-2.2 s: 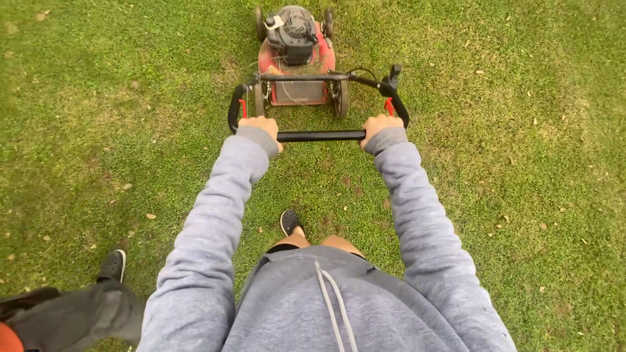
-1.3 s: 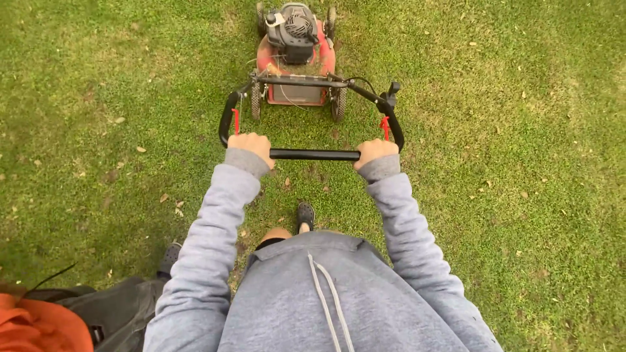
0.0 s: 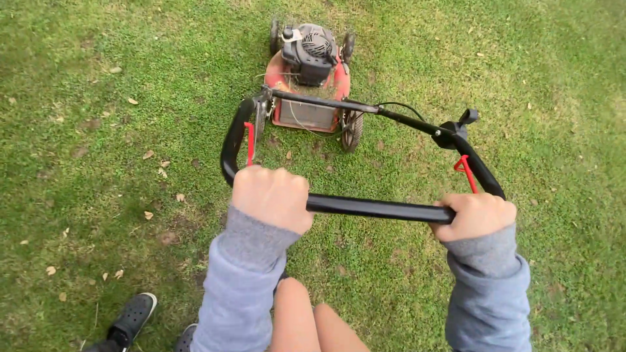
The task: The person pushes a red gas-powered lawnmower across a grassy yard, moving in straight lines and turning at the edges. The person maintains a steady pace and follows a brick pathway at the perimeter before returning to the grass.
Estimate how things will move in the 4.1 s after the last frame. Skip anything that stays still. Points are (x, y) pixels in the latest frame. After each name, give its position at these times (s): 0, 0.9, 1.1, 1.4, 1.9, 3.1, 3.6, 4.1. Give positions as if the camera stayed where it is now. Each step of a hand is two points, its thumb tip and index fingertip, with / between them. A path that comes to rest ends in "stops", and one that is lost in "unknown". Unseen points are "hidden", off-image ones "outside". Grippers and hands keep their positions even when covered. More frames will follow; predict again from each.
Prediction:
red gas-powered lawnmower: (308, 81) outside outside outside (371, 5) (383, 93) (382, 98) (397, 90)
left hand: (295, 203)/(289, 205) (295, 203)/(291, 196) (289, 189)/(285, 192) (309, 184)/(295, 186) (318, 197)/(307, 200) (407, 281)/(391, 261) (405, 290)/(389, 270) (342, 251)/(328, 239)
right hand: (436, 216)/(439, 209) (434, 205)/(440, 211) (438, 202)/(442, 208) (467, 207)/(469, 197) (490, 218)/(486, 217) (564, 312)/(556, 305) (562, 316)/(556, 307) (513, 279)/(507, 271)

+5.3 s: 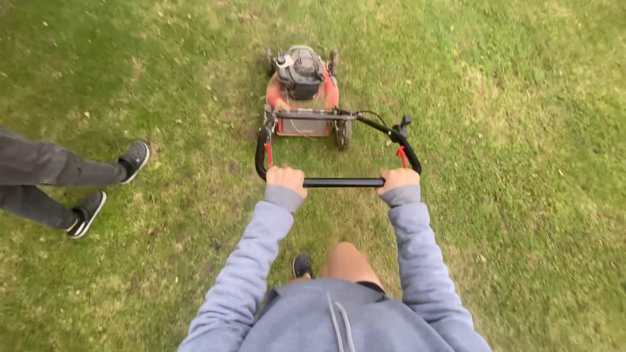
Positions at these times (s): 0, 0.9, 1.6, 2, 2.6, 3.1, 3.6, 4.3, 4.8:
red gas-powered lawnmower: (302, 94) (315, 76) (313, 88) (294, 71) (299, 54) (309, 57) (297, 54) (289, 59) (301, 67)
left hand: (302, 185)/(296, 187) (286, 166)/(279, 165) (295, 177)/(286, 173) (296, 174)/(287, 171) (301, 178)/(284, 170) (286, 174)/(279, 169) (285, 172)/(279, 169) (289, 157)/(284, 155) (277, 167)/(270, 164)
right hand: (381, 187)/(385, 184) (365, 172)/(366, 168) (369, 179)/(373, 174) (365, 175)/(374, 171) (366, 174)/(370, 172) (362, 174)/(365, 171) (362, 169)/(366, 166) (363, 154)/(368, 149) (353, 164)/(359, 165)

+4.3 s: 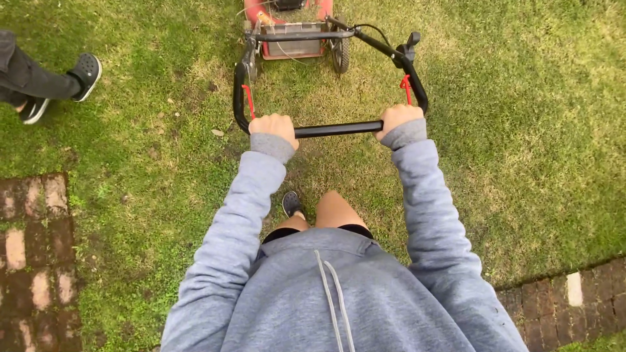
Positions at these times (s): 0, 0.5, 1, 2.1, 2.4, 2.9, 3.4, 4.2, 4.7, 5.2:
red gas-powered lawnmower: (290, 14) (305, 22) (313, 32) (310, 23) (317, 15) (327, 16) (313, 46) (323, 54) (306, 60) (281, 67)
left hand: (291, 138)/(286, 135) (277, 150)/(269, 146) (281, 155)/(274, 151) (315, 165)/(308, 165) (296, 150)/(286, 149) (293, 150)/(286, 154) (301, 173)/(292, 168) (288, 210)/(280, 207) (284, 264)/(278, 257) (377, 230)/(372, 235)
right hand: (379, 133)/(385, 128) (368, 145)/(374, 146) (375, 155)/(378, 153) (404, 163)/(409, 160) (381, 152)/(385, 150) (371, 157)/(377, 154) (379, 170)/(385, 164) (368, 203)/(374, 212) (355, 255)/(362, 249) (433, 203)/(434, 205)

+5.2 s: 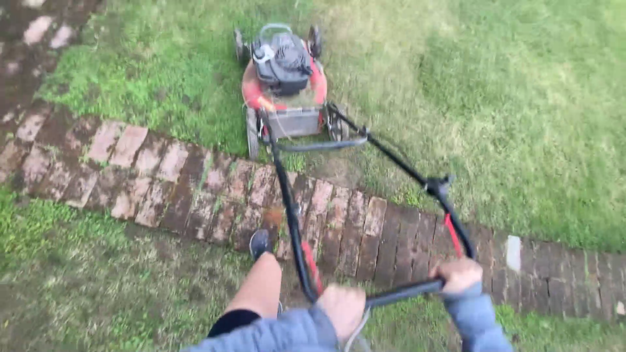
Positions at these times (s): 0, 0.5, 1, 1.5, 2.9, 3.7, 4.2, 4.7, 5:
red gas-powered lawnmower: (287, 90) (282, 76) (294, 100) (285, 100) (258, 57) (261, 43) (275, 30) (289, 16) (293, 0)
left hand: (361, 304)/(354, 309) (361, 309)/(360, 300) (361, 293)/(355, 282) (234, 233)/(222, 218) (158, 266)/(152, 261) (219, 203)/(187, 219) (214, 182)/(189, 199) (186, 188)/(174, 190) (201, 178)/(182, 184)
right hand: (429, 279)/(431, 281) (444, 267)/(450, 264) (438, 259)/(448, 243) (341, 246)/(356, 237) (290, 290)/(303, 281) (326, 278)/(330, 269) (304, 247)/(314, 243) (286, 249)/(295, 244) (294, 228)/(300, 230)

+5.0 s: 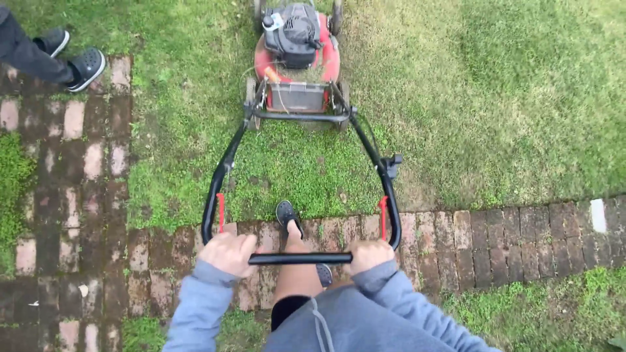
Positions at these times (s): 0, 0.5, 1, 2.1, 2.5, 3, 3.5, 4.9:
red gas-powered lawnmower: (297, 64) (306, 30) (306, 14) (300, 3) outside (302, 16) (302, 23) (305, 32)
left hand: (262, 244)/(248, 252) (284, 224)/(274, 218) (282, 193)/(271, 186) (314, 199)/(303, 199) (315, 204)/(305, 199) (296, 210)/(283, 212) (277, 201)/(265, 208) (282, 207)/(271, 220)
right hand: (344, 258)/(349, 258) (375, 227)/(384, 221) (383, 193)/(393, 188) (409, 204)/(417, 194) (411, 199)/(418, 189) (387, 220)/(398, 212) (372, 220)/(382, 212) (379, 221)/(383, 215)

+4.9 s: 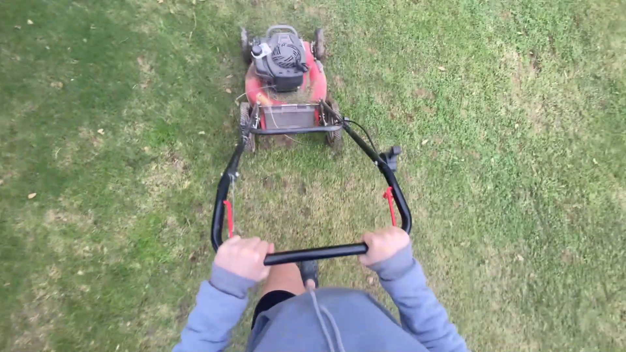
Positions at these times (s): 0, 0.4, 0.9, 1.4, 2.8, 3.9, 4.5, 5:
red gas-powered lawnmower: (287, 86) (286, 94) (264, 94) (271, 100) (255, 96) (261, 94) (273, 98) (276, 92)
left hand: (271, 245)/(262, 257) (268, 246)/(259, 251) (275, 245)/(269, 239) (267, 252)/(258, 244) (263, 241)/(256, 235) (279, 228)/(266, 226) (265, 243)/(256, 242) (257, 251)/(252, 246)
right hand: (360, 249)/(364, 244) (361, 248)/(367, 238) (367, 232)/(373, 221) (356, 239)/(366, 231) (362, 221)/(369, 217) (374, 217)/(379, 207) (368, 227)/(372, 219) (364, 233)/(369, 225)

